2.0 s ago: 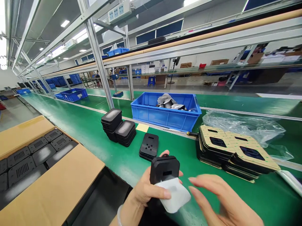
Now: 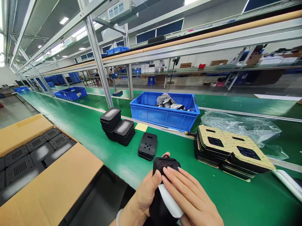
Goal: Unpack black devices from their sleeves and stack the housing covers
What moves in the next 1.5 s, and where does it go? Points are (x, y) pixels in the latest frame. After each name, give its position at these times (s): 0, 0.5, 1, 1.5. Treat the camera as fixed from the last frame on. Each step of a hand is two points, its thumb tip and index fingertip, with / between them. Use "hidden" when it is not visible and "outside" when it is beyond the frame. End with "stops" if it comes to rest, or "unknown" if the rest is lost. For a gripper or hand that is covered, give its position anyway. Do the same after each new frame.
black plastic housing cover: (164, 187) (165, 185) (164, 181) (161, 175)
white-backed protective film: (171, 202) (171, 198) (170, 193) (166, 188)
left hand: (158, 171)/(168, 156) (159, 167)/(165, 154) (156, 163)/(163, 151) (161, 163)/(158, 149)
right hand: (179, 198)/(164, 180) (184, 204)/(165, 187) (184, 209)/(167, 192) (182, 199)/(164, 184)

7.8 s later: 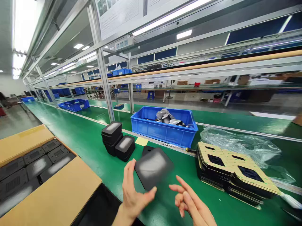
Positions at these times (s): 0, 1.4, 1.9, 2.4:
black plastic housing cover: (153, 168) (180, 225) stops
left hand: (151, 183)/(134, 162) (167, 204)/(185, 203) (168, 202)/(184, 198) (168, 205)/(183, 202)

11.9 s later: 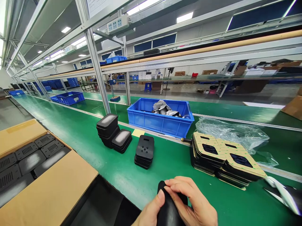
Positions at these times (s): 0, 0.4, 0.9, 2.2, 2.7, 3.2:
left hand: (162, 189)/(186, 193) (159, 188)/(174, 185) (157, 193)/(172, 185) (171, 199)/(182, 196) unknown
right hand: (171, 188)/(171, 191) (172, 192)/(167, 191) (169, 191)/(167, 191) (173, 191)/(168, 190) (172, 188)/(173, 189) (163, 179)/(163, 197)

